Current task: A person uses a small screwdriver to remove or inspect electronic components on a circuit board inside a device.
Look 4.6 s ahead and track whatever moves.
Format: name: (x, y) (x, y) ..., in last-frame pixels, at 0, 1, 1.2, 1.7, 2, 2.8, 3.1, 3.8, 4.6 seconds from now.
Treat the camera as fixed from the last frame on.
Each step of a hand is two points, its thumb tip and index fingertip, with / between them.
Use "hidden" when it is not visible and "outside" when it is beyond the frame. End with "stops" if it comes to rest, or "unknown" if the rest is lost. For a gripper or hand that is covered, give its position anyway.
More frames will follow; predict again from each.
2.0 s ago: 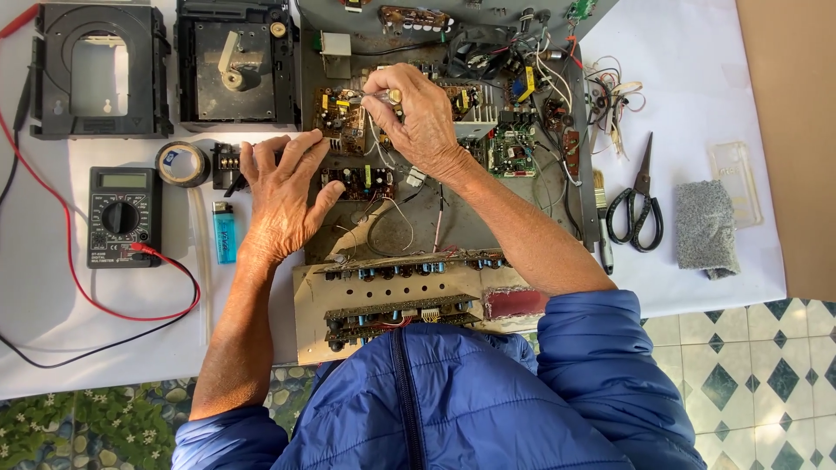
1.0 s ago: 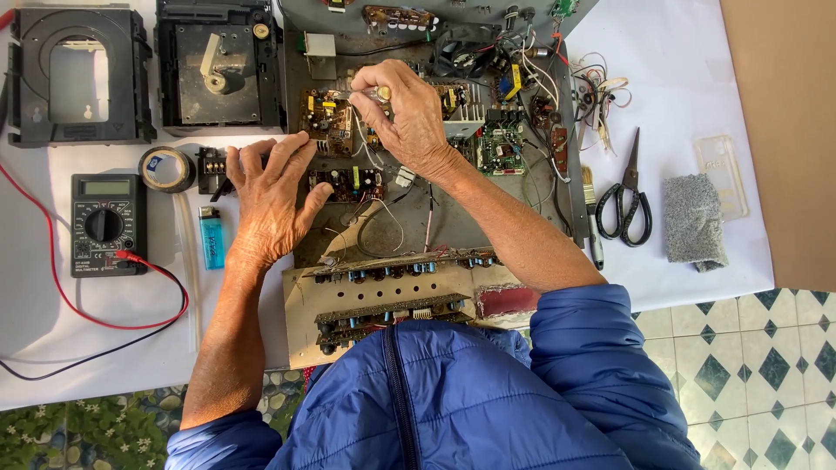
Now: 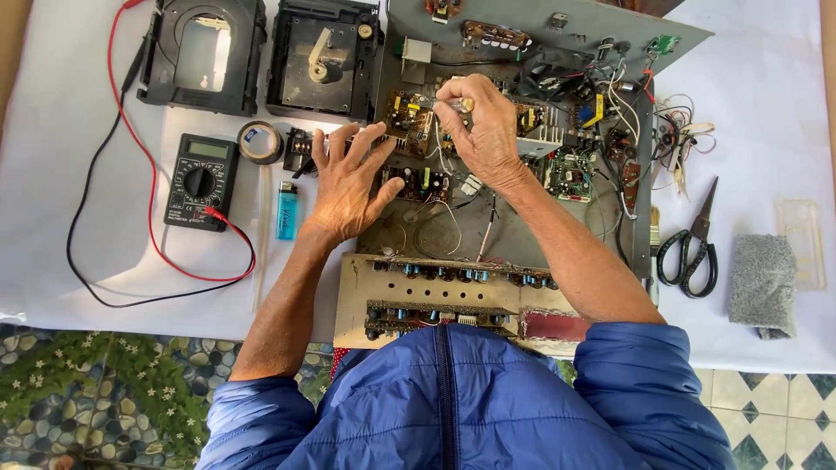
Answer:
small clear-handled screwdriver: (457, 104) (444, 112) (442, 108) (443, 111) (443, 115) (431, 105) stops
right hand: (441, 100)/(443, 95) (425, 109)/(427, 106) (423, 105)/(429, 102) (421, 113)/(427, 106) (419, 117)/(424, 110) (411, 107)/(417, 104) (414, 105)/(419, 101) (416, 106)/(423, 95) (417, 107)/(428, 99)

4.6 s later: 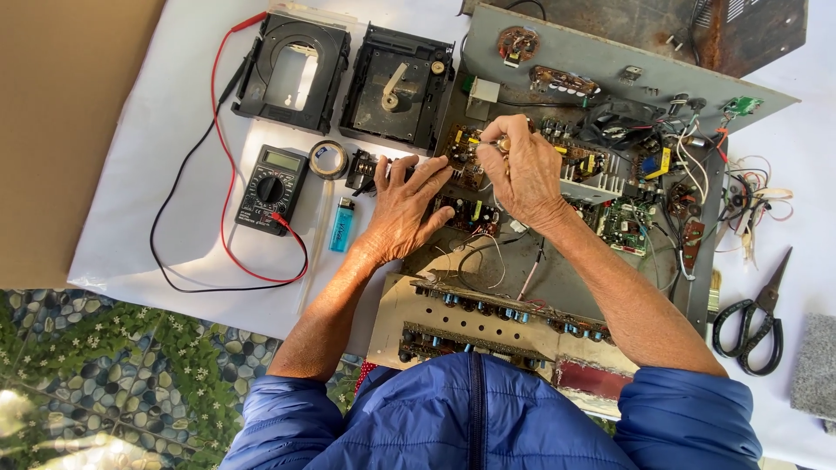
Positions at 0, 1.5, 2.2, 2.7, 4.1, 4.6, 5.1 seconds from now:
small clear-handled screwdriver: (500, 144) (514, 136) (512, 140) (519, 135) stops
right hand: (480, 145)/(491, 138) (494, 131)/(494, 138) stops

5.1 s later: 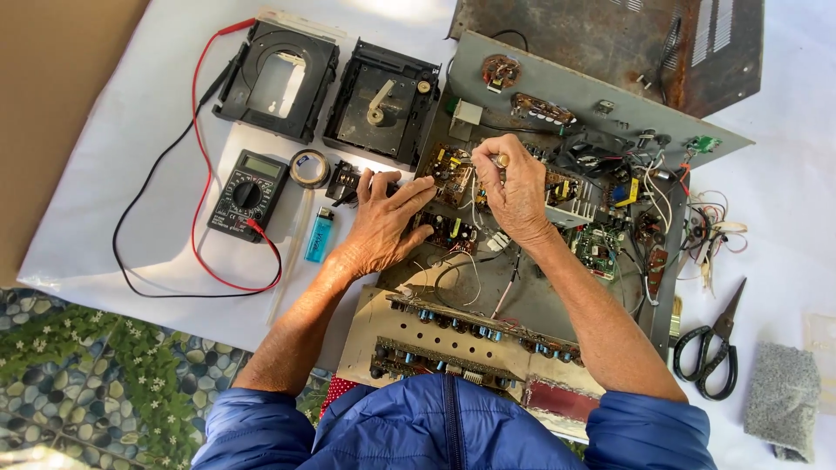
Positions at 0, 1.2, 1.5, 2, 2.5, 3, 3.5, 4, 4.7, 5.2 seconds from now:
left hand: (430, 228)/(437, 189) (432, 228)/(440, 189) (430, 229)/(440, 188) (430, 229)/(440, 187) (431, 232)/(438, 189) (431, 231)/(438, 187) (430, 231)/(437, 189) (431, 230)/(438, 187) (432, 230)/(437, 187) (430, 186)/(438, 166)
right hand: (477, 153)/(481, 159) (478, 160)/(487, 153) (480, 159)/(488, 154) (477, 160)/(485, 152) (481, 158)/(491, 152) (480, 161)/(488, 153) (489, 159)/(496, 154) (486, 162)/(490, 156) (482, 163)/(485, 155) (492, 160)/(495, 154)

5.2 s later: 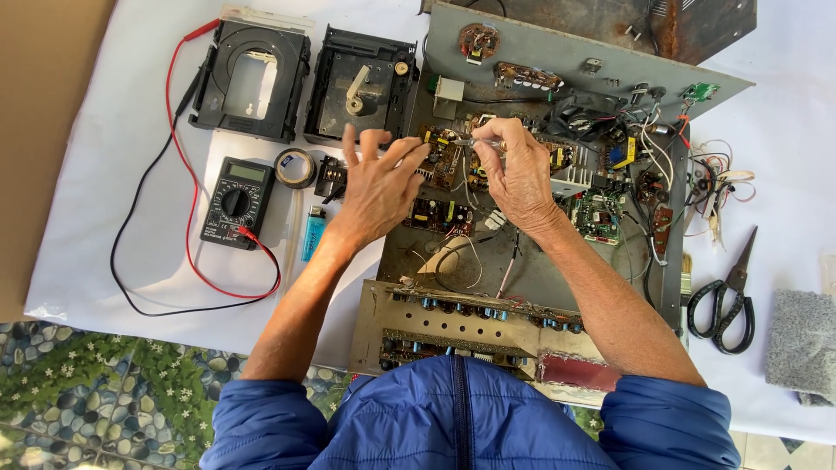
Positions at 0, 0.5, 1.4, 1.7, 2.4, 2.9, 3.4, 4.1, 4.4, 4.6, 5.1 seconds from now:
small clear-handled screwdriver: (483, 144) (487, 145) (487, 144) (488, 145) (500, 138) (489, 146) (491, 146) (487, 149) stops
left hand: (419, 175)/(425, 153) (434, 168)/(438, 153) (435, 157)/(440, 149) stops

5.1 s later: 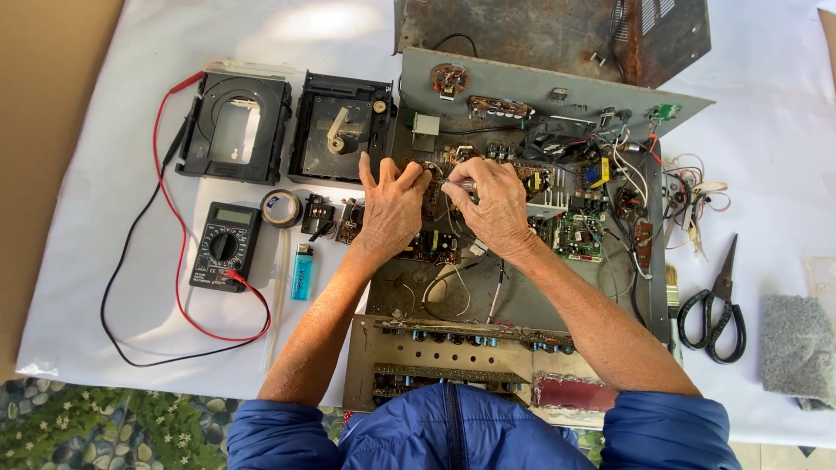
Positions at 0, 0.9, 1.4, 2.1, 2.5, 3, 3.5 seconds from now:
right hand: (443, 181)/(454, 180) (438, 194)/(453, 188) (452, 185)/(462, 180) (455, 183)/(462, 178) (454, 181)/(463, 177) (460, 175)/(467, 172) (458, 175)/(466, 171)

